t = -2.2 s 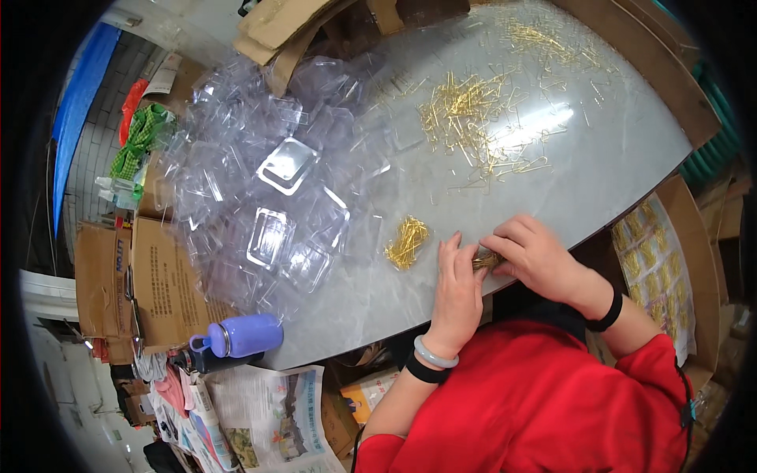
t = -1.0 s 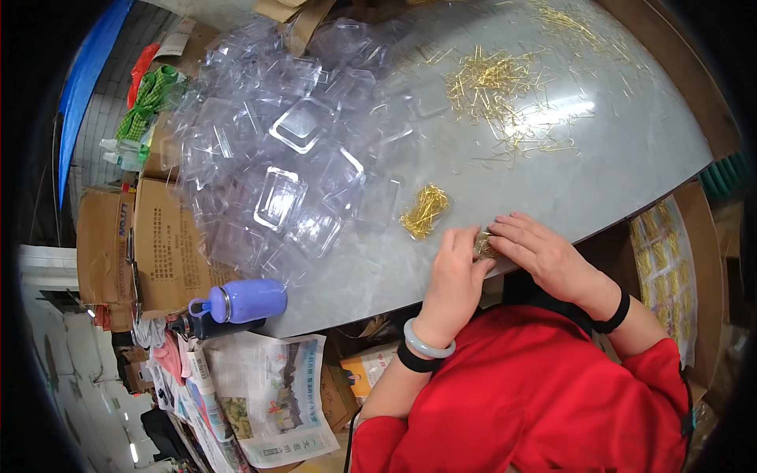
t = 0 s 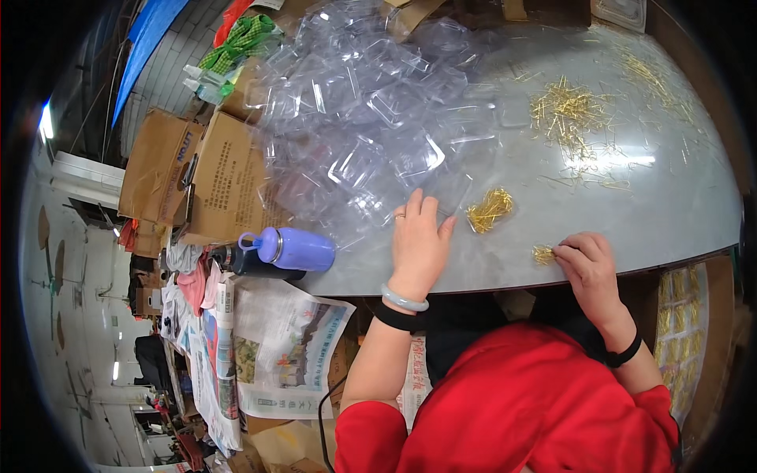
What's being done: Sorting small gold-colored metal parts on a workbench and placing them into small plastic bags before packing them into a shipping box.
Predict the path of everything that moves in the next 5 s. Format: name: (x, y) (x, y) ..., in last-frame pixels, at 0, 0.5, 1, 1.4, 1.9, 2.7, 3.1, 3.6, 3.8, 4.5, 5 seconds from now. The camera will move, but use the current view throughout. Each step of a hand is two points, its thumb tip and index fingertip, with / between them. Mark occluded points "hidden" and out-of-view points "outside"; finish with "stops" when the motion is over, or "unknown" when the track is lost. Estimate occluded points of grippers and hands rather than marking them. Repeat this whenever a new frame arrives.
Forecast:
small bundle of gold pins: (545, 254) (544, 253) (559, 232) (568, 236) stops
clear plastic blister tray: (447, 193) (450, 196) (436, 207) (434, 214) (432, 240) (484, 281) (489, 290) (489, 289) (501, 288) (506, 294) (681, 193)
clear plastic blister tray: (447, 193) (450, 196) (436, 207) (435, 214) (433, 240) (483, 282) (486, 291) (483, 290) (494, 290) (496, 292) (401, 252)
left hand: (451, 219)/(433, 203) (451, 217)/(438, 197) (427, 235)/(413, 207) (442, 246)/(432, 231) (445, 265)/(431, 230) (475, 295)/(471, 267) (481, 305)/(474, 277) (483, 311)/(473, 295) (490, 313)/(479, 298) (472, 298)/(472, 298) (380, 255)/(377, 258)
right hand: (563, 260)/(561, 250) (563, 257)/(561, 247) (574, 240)/(575, 229) (550, 267)/(550, 260) (536, 282)/(536, 275) (494, 287)/(488, 289) (501, 295)/(491, 289) (504, 322)/(494, 309) (508, 320)/(500, 309) (506, 325)/(505, 315) (669, 203)/(669, 180)

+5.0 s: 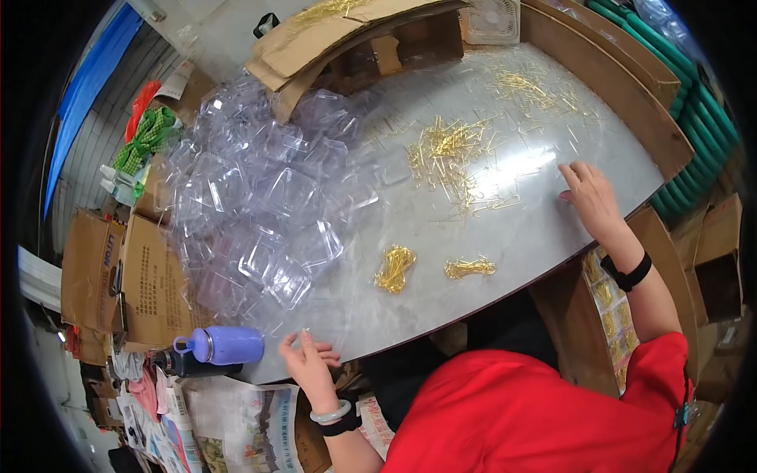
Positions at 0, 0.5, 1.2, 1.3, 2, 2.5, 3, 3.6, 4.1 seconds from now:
loose pile of gold pins: (451, 149) (451, 149) (450, 165) (454, 149) (445, 162) (445, 167) (428, 176) (440, 148) (440, 148)
left hand: (303, 334)/(302, 338) (472, 287)/(472, 254) (471, 292)/(467, 259) (472, 292)/(468, 259) (472, 291)/(463, 254) (472, 292)/(461, 255) (473, 291)/(459, 255) (474, 293)/(463, 260) (477, 299)/(471, 271)
right hand: (566, 193)/(560, 173) (485, 225)/(462, 213) (472, 200)/(453, 194) (474, 186)/(457, 179) (464, 191)/(440, 179) (476, 208)/(469, 199) (468, 200)/(450, 199) (498, 221)/(481, 197) (507, 253)/(502, 234)

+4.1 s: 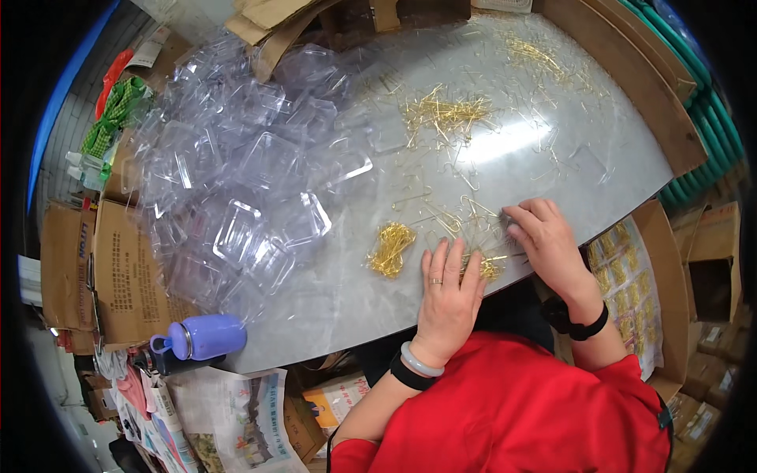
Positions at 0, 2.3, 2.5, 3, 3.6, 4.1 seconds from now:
loose pile of gold pins: (446, 115) (458, 131) (452, 125) stops
left hand: (479, 283)/(474, 253) (480, 277)/(466, 239) (480, 280)/(472, 243) (479, 279)/(471, 240) (479, 280)/(465, 240) (477, 280)/(463, 239)
right hand: (514, 235)/(511, 214) (507, 178)/(496, 164) (497, 196)/(495, 177) (490, 231)/(481, 225) (514, 209)/(519, 190) (501, 249)/(493, 233)

